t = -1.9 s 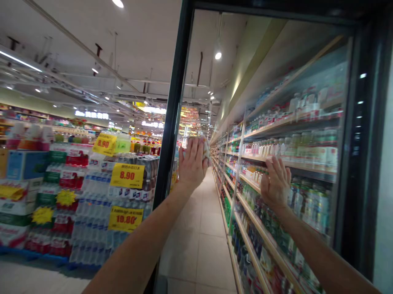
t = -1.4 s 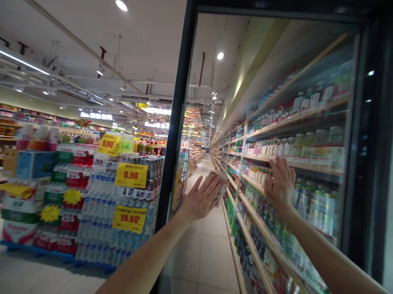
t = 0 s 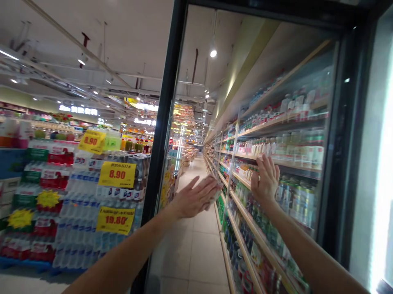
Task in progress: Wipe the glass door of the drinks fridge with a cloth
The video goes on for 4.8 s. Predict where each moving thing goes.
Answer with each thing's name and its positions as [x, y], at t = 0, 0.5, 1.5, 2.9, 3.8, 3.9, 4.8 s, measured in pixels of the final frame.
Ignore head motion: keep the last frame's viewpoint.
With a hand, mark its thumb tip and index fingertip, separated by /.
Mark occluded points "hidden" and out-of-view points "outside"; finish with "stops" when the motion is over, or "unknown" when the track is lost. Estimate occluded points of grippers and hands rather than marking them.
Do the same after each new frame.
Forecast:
light patterned cleaning cloth: [213, 189] [196, 147] [235, 175] [200, 180] [195, 151] [210, 146] [268, 142]
left hand: [206, 194]/[215, 179] [202, 165]/[202, 149] [229, 184]/[240, 171] [199, 188]/[205, 172] [184, 170]/[185, 153] [185, 170]/[186, 153] [196, 170]/[194, 153]
right hand: [254, 171]/[256, 157] [254, 172]/[257, 157] [256, 172]/[258, 157] [255, 172]/[256, 159] [191, 169]/[188, 155] [212, 161]/[207, 148] [266, 154]/[263, 142]

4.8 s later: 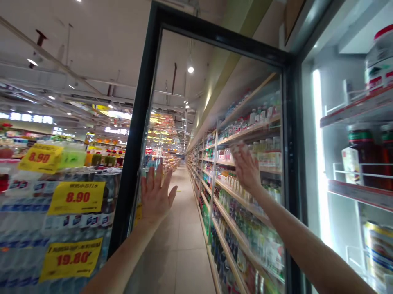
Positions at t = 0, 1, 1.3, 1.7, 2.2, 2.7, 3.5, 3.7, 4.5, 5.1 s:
light patterned cleaning cloth: [240, 153] [256, 183] [220, 205] [246, 204] [277, 211] [252, 207] [245, 202] [217, 213] [240, 198] [225, 200]
left hand: [175, 186]/[172, 169] [176, 209]/[180, 193] stops
right hand: [239, 164]/[236, 153] [241, 198]/[248, 183] [215, 225]/[213, 208] [237, 222]/[239, 206] [264, 222]/[270, 208] [238, 227]/[245, 211] [232, 222]/[237, 206] [218, 230]/[213, 214] [229, 216]/[230, 199] [230, 214]/[228, 198]

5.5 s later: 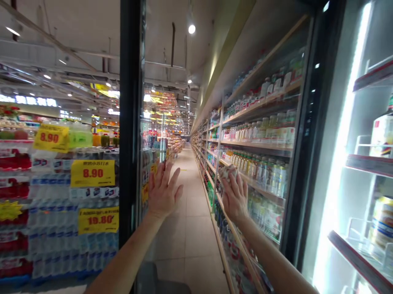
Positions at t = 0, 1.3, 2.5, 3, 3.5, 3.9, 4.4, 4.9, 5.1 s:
light patterned cleaning cloth: [228, 175] [222, 153] [222, 156] [223, 155] [223, 156] [279, 166] [259, 167] [235, 181] [255, 174]
left hand: [180, 183]/[179, 167] [174, 224]/[176, 200] unknown
right hand: [228, 189]/[226, 175] [216, 173]/[216, 157] [217, 174]/[218, 158] [217, 174]/[218, 158] [216, 174]/[217, 158] [259, 172]/[270, 161] [251, 179]/[252, 165] [234, 193]/[229, 180] [241, 189]/[246, 174]

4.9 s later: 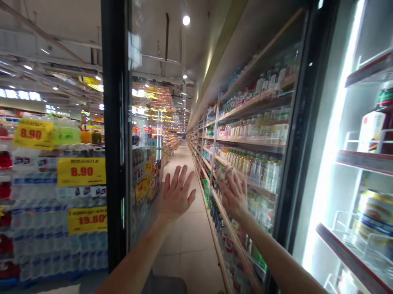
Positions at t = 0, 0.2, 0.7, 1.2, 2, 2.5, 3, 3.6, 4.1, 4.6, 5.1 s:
light patterned cleaning cloth: [228, 178] [247, 170] [213, 184] [251, 169] [263, 169] [226, 174] [271, 168] [235, 161] [239, 147] [233, 140] [214, 130]
left hand: [194, 187]/[194, 171] [194, 187]/[193, 171] [194, 188]/[194, 171] [194, 188]/[194, 171] [196, 190]/[194, 171] [196, 190]/[193, 172] [196, 190]/[194, 172] [196, 190]/[194, 171] [196, 190]/[193, 173] [181, 176]/[179, 159] [170, 167]/[167, 149]
right hand: [227, 189]/[222, 177] [233, 186]/[239, 171] [216, 196]/[213, 182] [232, 185]/[239, 171] [247, 181]/[255, 168] [226, 187]/[224, 173] [254, 177]/[265, 165] [233, 174]/[233, 160] [234, 161]/[233, 146] [229, 157]/[229, 141] [215, 144]/[208, 132]

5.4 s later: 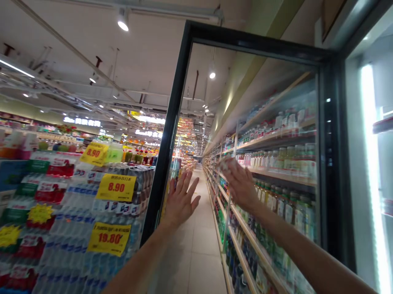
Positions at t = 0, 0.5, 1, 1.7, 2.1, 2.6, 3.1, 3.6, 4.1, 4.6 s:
light patterned cleaning cloth: [228, 167] [223, 163] [240, 143] [199, 158] [185, 230] [194, 207] [209, 205] [213, 235] [233, 257] [230, 247]
left hand: [199, 195]/[199, 178] [198, 194]/[198, 178] [194, 194]/[195, 181] [202, 162]/[198, 144] [183, 236]/[185, 216] [196, 225]/[197, 205] [209, 223]/[214, 206] [211, 249]/[219, 231] [230, 265]/[242, 251] [224, 254]/[241, 245]
right hand: [233, 179]/[225, 165] [226, 177]/[216, 165] [232, 165]/[231, 149] [229, 174]/[231, 157] [227, 177]/[228, 162] [226, 188]/[225, 172] [229, 187]/[225, 171] [234, 199]/[230, 183] [254, 214]/[245, 199] [252, 212]/[243, 197]

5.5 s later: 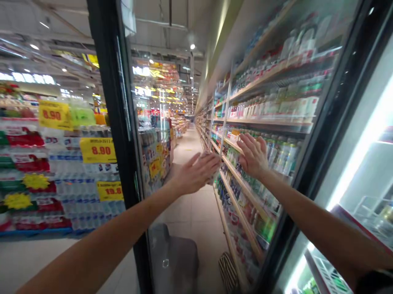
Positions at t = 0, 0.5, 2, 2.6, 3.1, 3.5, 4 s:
light patterned cleaning cloth: [212, 163] [211, 143] [195, 148] [177, 100] [191, 114] [193, 118] [183, 84]
left hand: [208, 172]/[219, 158] [209, 162]/[218, 144] [192, 156]/[200, 137] [187, 124]/[178, 95] [190, 126]/[189, 97] [194, 130]/[196, 104] [188, 103]/[185, 74]

